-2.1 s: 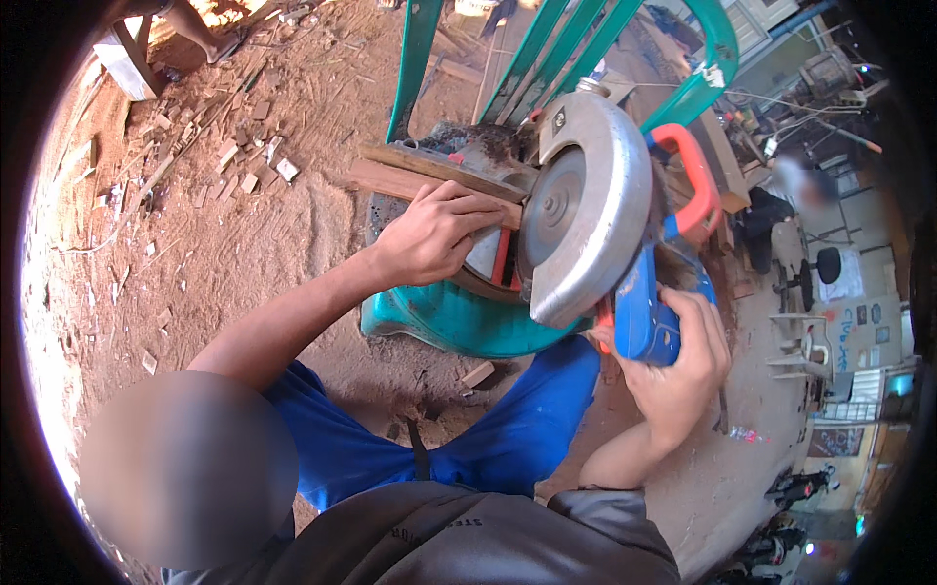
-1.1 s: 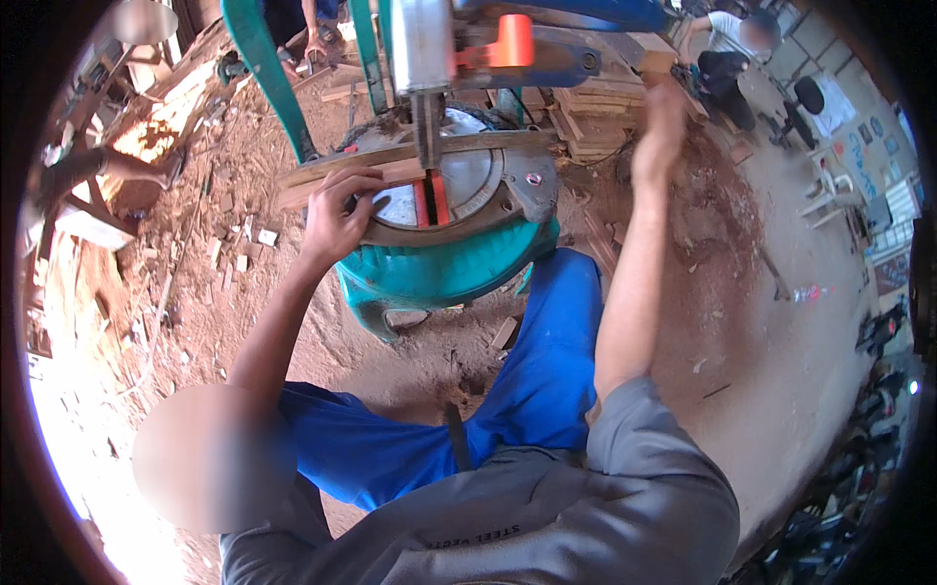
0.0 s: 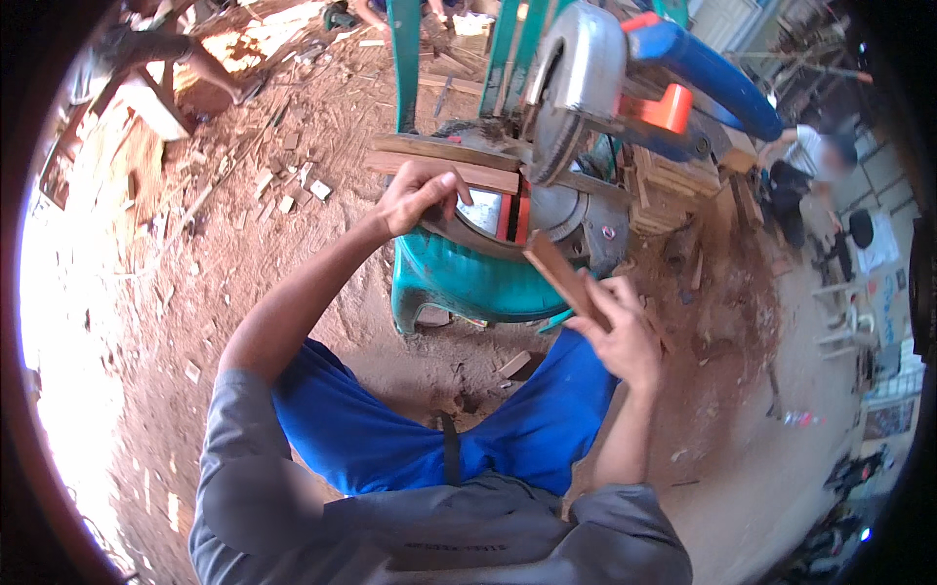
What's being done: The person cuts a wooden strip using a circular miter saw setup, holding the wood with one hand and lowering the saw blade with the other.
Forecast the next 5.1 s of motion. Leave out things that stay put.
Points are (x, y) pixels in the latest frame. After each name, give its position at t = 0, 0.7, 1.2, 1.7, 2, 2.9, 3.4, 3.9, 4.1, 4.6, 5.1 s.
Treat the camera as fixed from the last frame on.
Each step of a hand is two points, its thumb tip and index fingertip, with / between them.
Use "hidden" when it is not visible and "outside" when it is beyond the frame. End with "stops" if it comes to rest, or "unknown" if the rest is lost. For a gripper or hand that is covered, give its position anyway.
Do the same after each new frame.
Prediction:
miter saw head with silver guard and blue handle: (600, 85) (600, 85) (600, 85) (600, 85) (600, 85) (600, 85) (589, 76) (588, 86) (587, 96) (587, 107) (594, 110)
short wooden strip: (447, 170) (447, 170) (447, 170) (447, 170) (435, 160) (429, 154) (434, 164) (433, 164) (432, 165) (426, 165) (418, 163)
long wooden strip: (574, 288) (502, 253) (503, 193) (493, 182) (485, 175) (507, 181) (506, 183) (510, 182) (507, 182) (494, 180) (487, 178)
left hand: (452, 178)/(462, 200) (458, 179)/(452, 193) (405, 187)/(409, 151) (386, 177)/(372, 137) (383, 171)/(372, 146) (385, 154)/(377, 154) (385, 151)/(390, 172) (386, 149)/(387, 166) (387, 158)/(385, 161) (385, 148)/(385, 170) (404, 154)/(373, 158)
right hand: (573, 321)/(587, 272) (563, 340)/(585, 319) (594, 242)/(607, 217) (595, 219)/(609, 202) (601, 219)/(603, 204) (683, 168)/(707, 147) (671, 91)/(687, 68) (675, 130)/(684, 81) (679, 149)/(678, 88) (682, 161)/(681, 100) (688, 175)/(702, 103)

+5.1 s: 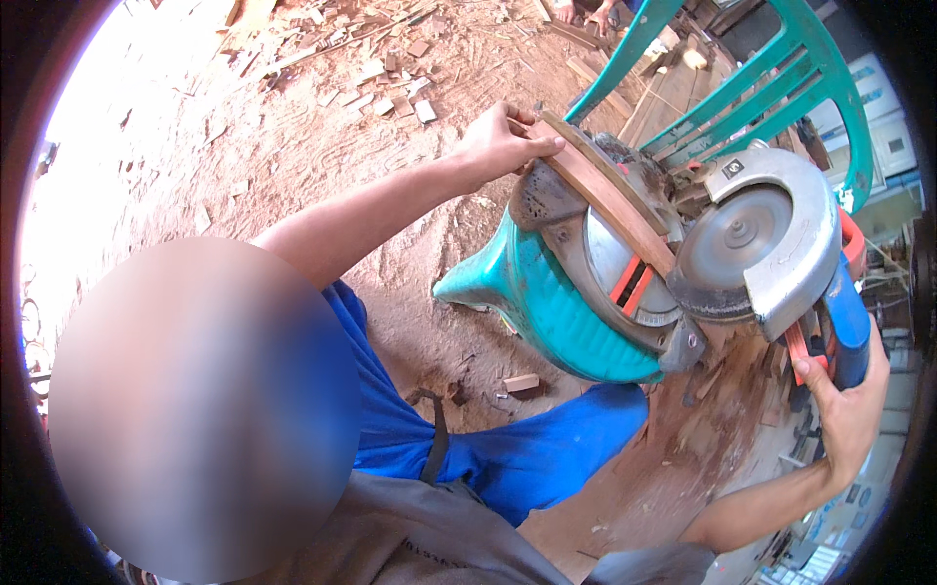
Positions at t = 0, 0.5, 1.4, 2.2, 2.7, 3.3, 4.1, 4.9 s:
miter saw head with silver guard and blue handle: (769, 246) (779, 249) (781, 256) (774, 264) (769, 269) (760, 271) stops
short wooden strip: (593, 178) (591, 182) (587, 182) (597, 187) (597, 189) (600, 194) stops
left hand: (566, 147)/(522, 125) (570, 148)/(533, 141) (562, 146)/(549, 126) (559, 165)/(540, 138) stops
right hand: (801, 365)/(843, 308) (810, 365)/(846, 320) (805, 375)/(841, 332) (785, 374)/(824, 351) (773, 384)/(812, 363) (756, 383)/(791, 373) (746, 390)/(798, 366) (738, 392)/(795, 369)

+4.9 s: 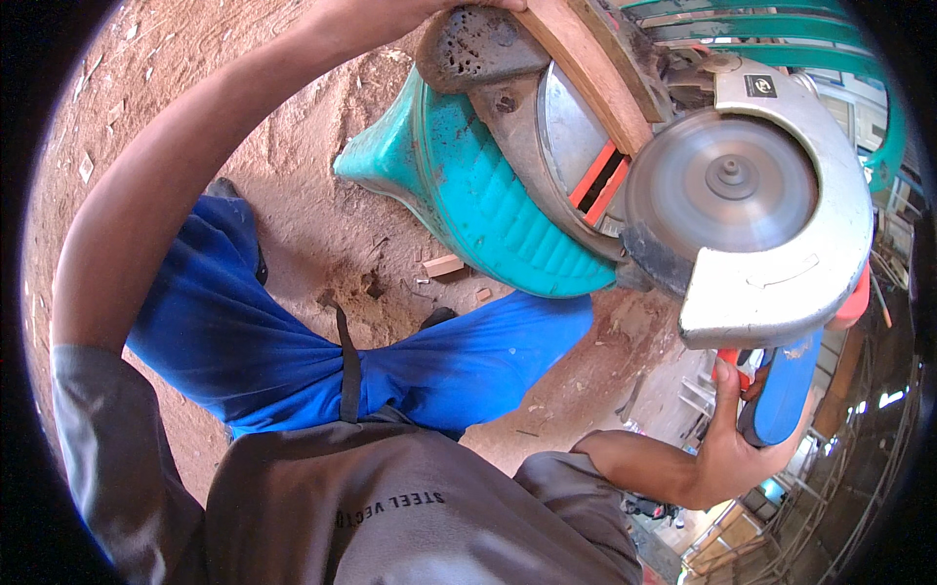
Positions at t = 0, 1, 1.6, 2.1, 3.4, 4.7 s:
right hand: (717, 363)/(783, 357) (710, 366)/(776, 368) (711, 361)/(773, 368) (707, 360)/(770, 368) (718, 358)/(762, 360) (699, 350)/(761, 357)

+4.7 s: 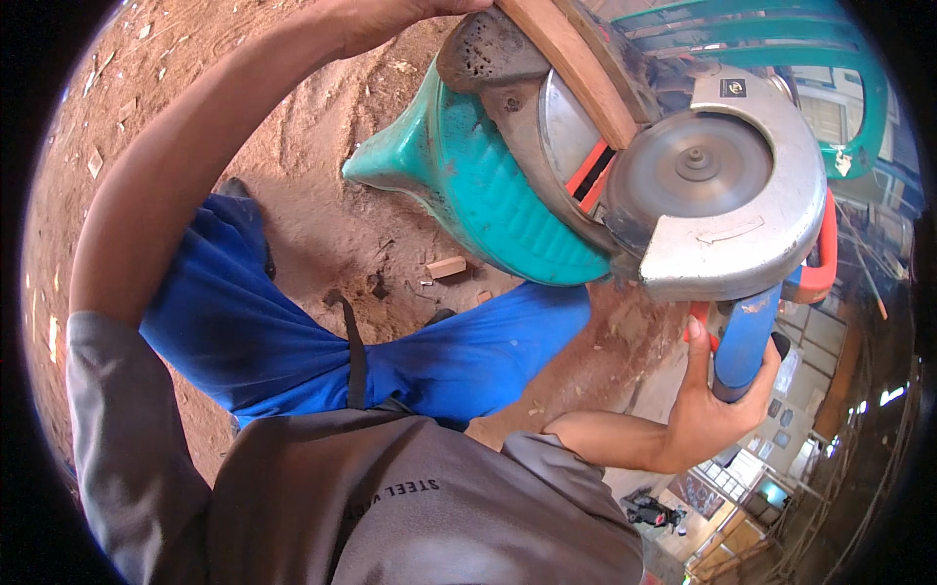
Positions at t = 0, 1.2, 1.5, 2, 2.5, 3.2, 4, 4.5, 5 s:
miter saw head with silver guard and blue handle: (725, 197) (724, 201) (723, 203) (724, 206) (722, 211) (721, 212) (703, 201) (717, 197) (785, 222)
short wooden strip: (577, 61) (578, 63) (585, 75) (592, 78) (598, 81) (601, 81) (602, 71) (528, 41) (540, 18)
long wooden strip: (597, 110) (597, 110) (600, 118) (600, 111) (598, 107) (596, 102) (596, 85) (519, 55) (522, 37)
left hand: (478, 2)/outside outside outside outside outside outside outside outside outside
right hand: (691, 322)/(751, 326) (691, 324)/(744, 331) (703, 330)/(736, 344) (701, 330)/(750, 338) (699, 337)/(745, 348) (701, 337)/(742, 350) (672, 324)/(718, 334) (658, 323)/(731, 317) (774, 318)/(814, 311)

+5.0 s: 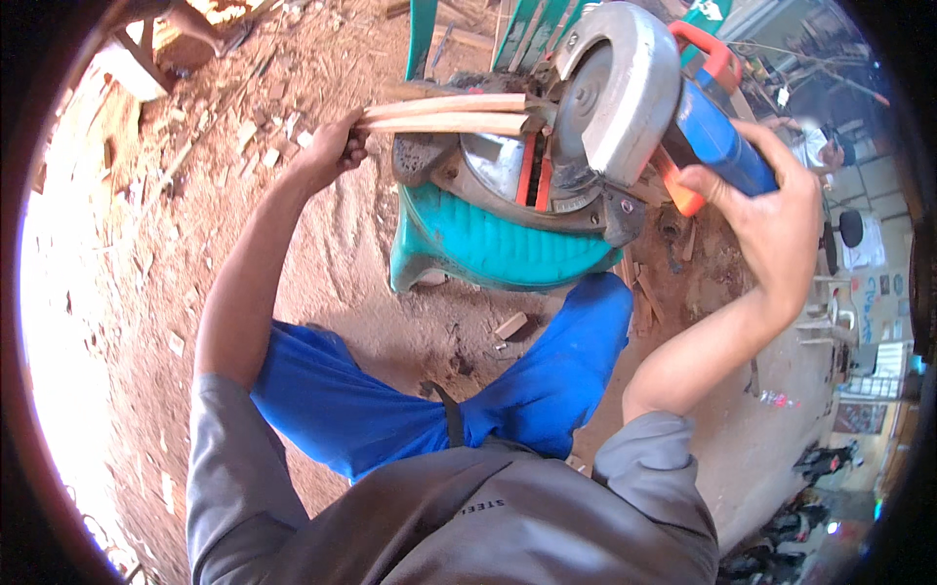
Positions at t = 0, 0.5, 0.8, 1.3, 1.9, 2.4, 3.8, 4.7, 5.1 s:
miter saw head with silver guard and blue handle: (632, 102) (652, 84) (661, 75) (659, 70) (660, 76) (671, 86) (654, 68) (649, 69) (644, 71)
short wooden strip: (447, 104) (441, 103) (441, 103) (440, 118) (439, 119) (446, 124) (388, 129) (433, 115) (445, 113)
long wooden strip: (445, 124) (439, 122) (439, 127) (439, 144) (437, 147) (454, 154) (477, 167) (481, 157) (445, 132)
left hand: (361, 108)/(362, 127) (355, 107)/(356, 129) (354, 105)/(359, 126) (355, 103)/(360, 118) (355, 107)/(362, 117) (382, 168)/(354, 140) (460, 170)/(467, 153) (468, 167)/(492, 133) (486, 151)/(504, 129)
right hand: (686, 170)/(730, 136) (712, 118)/(738, 86) (722, 95)/(741, 76) (725, 98)/(745, 83) (722, 88)/(747, 115) (698, 57)/(734, 107) (716, 82)/(734, 100) (719, 82)/(745, 104) (723, 80)/(740, 99)

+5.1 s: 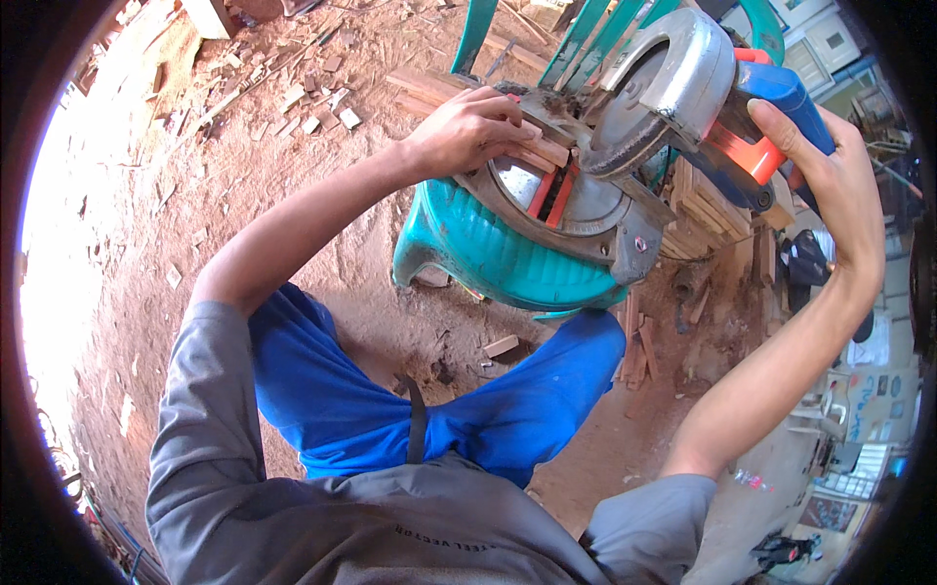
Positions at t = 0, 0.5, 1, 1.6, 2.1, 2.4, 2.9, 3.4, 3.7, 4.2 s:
short wooden strip: (480, 113) (498, 122) (492, 114) (483, 114) (471, 68) (521, 75) (501, 67) (446, 78) (449, 87) (467, 110)
long wooden strip: (476, 132) (491, 141) (485, 132) (477, 129) (458, 79) (506, 74) (490, 72) (438, 90) (441, 101) (461, 125)
left hand: (510, 157)/(532, 139) (479, 130)/(477, 68) (453, 113)/(421, 64) (422, 112)/(419, 72) (420, 26)/outside (534, 33)/(532, 3) (494, 42)/(494, 1) (414, 61)/(406, 30) (412, 77)/(396, 48) (415, 91)/(404, 74)
right hand: (754, 111)/(771, 141) (758, 102)/(765, 121) (760, 110)/(767, 126) (759, 114)/(770, 132) (756, 114)/(766, 134) (759, 111)/(764, 126) (744, 132)/(760, 128) (739, 144)/(754, 126) (739, 143)/(754, 123) (745, 138)/(753, 112)

